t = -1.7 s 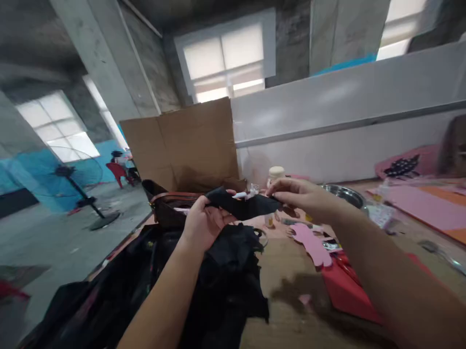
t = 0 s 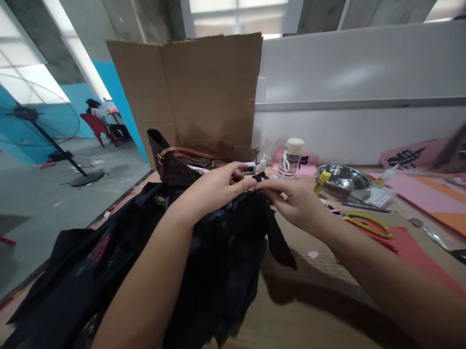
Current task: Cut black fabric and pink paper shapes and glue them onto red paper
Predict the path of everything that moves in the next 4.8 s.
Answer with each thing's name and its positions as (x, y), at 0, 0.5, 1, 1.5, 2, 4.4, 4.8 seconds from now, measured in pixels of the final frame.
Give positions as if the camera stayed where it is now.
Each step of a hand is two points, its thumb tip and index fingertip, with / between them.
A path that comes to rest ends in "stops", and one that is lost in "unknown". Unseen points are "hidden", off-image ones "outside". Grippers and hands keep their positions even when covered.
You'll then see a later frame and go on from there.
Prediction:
black patterned fabric: (222, 247) (247, 222) (257, 214) (258, 205) (269, 199) (291, 217) (262, 198)
left hand: (257, 180)/(254, 170) (264, 175)/(264, 178) (259, 160)/(254, 165) (255, 158)/(248, 162) (265, 182)/(260, 168) (267, 191)/(260, 197) (245, 134)/(243, 136)
right hand: (266, 190)/(251, 192) (284, 173)/(271, 174) (285, 172)/(275, 145) (275, 178)/(264, 171) (290, 165)/(281, 164) (439, 115)/(398, 116) (288, 169)/(282, 177)

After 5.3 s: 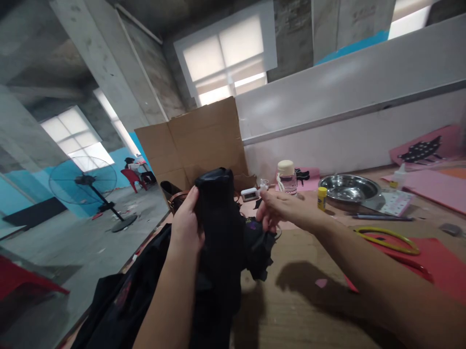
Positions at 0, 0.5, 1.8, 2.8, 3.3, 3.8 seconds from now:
black patterned fabric: (222, 242) (267, 239) (232, 257) (266, 232) (235, 250) outside
left hand: (202, 187)/(216, 182) (254, 212)/(255, 211) (249, 204)/(252, 207) (222, 192)/(220, 193) (237, 204)/(237, 205) (348, 333)/(349, 345)
right hand: (256, 190)/(250, 215) (265, 193)/(257, 185) (253, 231)/(248, 221) (270, 189)/(269, 192) (257, 220)/(247, 209) (369, 338)/(349, 322)

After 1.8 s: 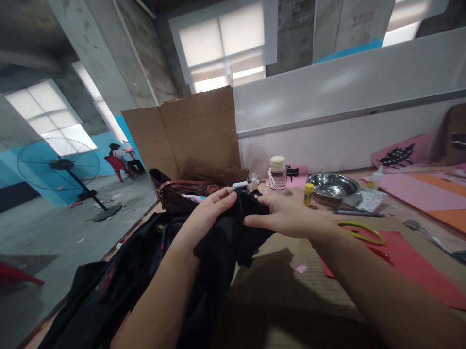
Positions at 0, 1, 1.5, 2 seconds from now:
black patterned fabric: (222, 242) (256, 220) (225, 236) outside
left hand: (242, 192)/(244, 196) (215, 180)/(213, 181) (230, 191)/(230, 193) (323, 308)/(322, 318)
right hand: (243, 219)/(240, 210) (263, 179)/(262, 183) (248, 208)/(239, 198) (339, 311)/(324, 299)

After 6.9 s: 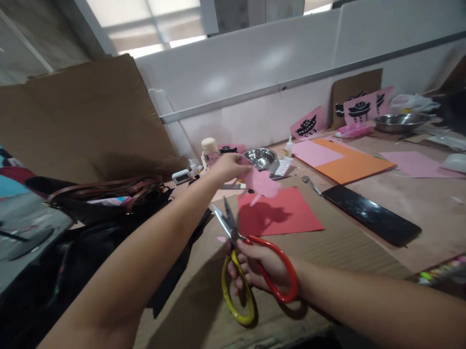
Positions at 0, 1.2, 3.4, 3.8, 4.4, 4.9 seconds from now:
black patterned fabric: (178, 262) (178, 262) (118, 271) (109, 277) (95, 281) (99, 264)
red and yellow handled scissors: (246, 260) (259, 245) hidden hidden outside (138, 347)
pink paper cutout: (261, 183) (233, 201) stops
flat gray strip with white end: (233, 186) (237, 180) (215, 205) stops
left hand: (253, 168)/(250, 167) (232, 191)/(232, 184) (129, 221)/(138, 220) (126, 227)/(140, 226) (119, 225)/(139, 237) (124, 260)/(125, 274)
right hand: (228, 251)/(216, 250) (254, 226)/(241, 242) unknown

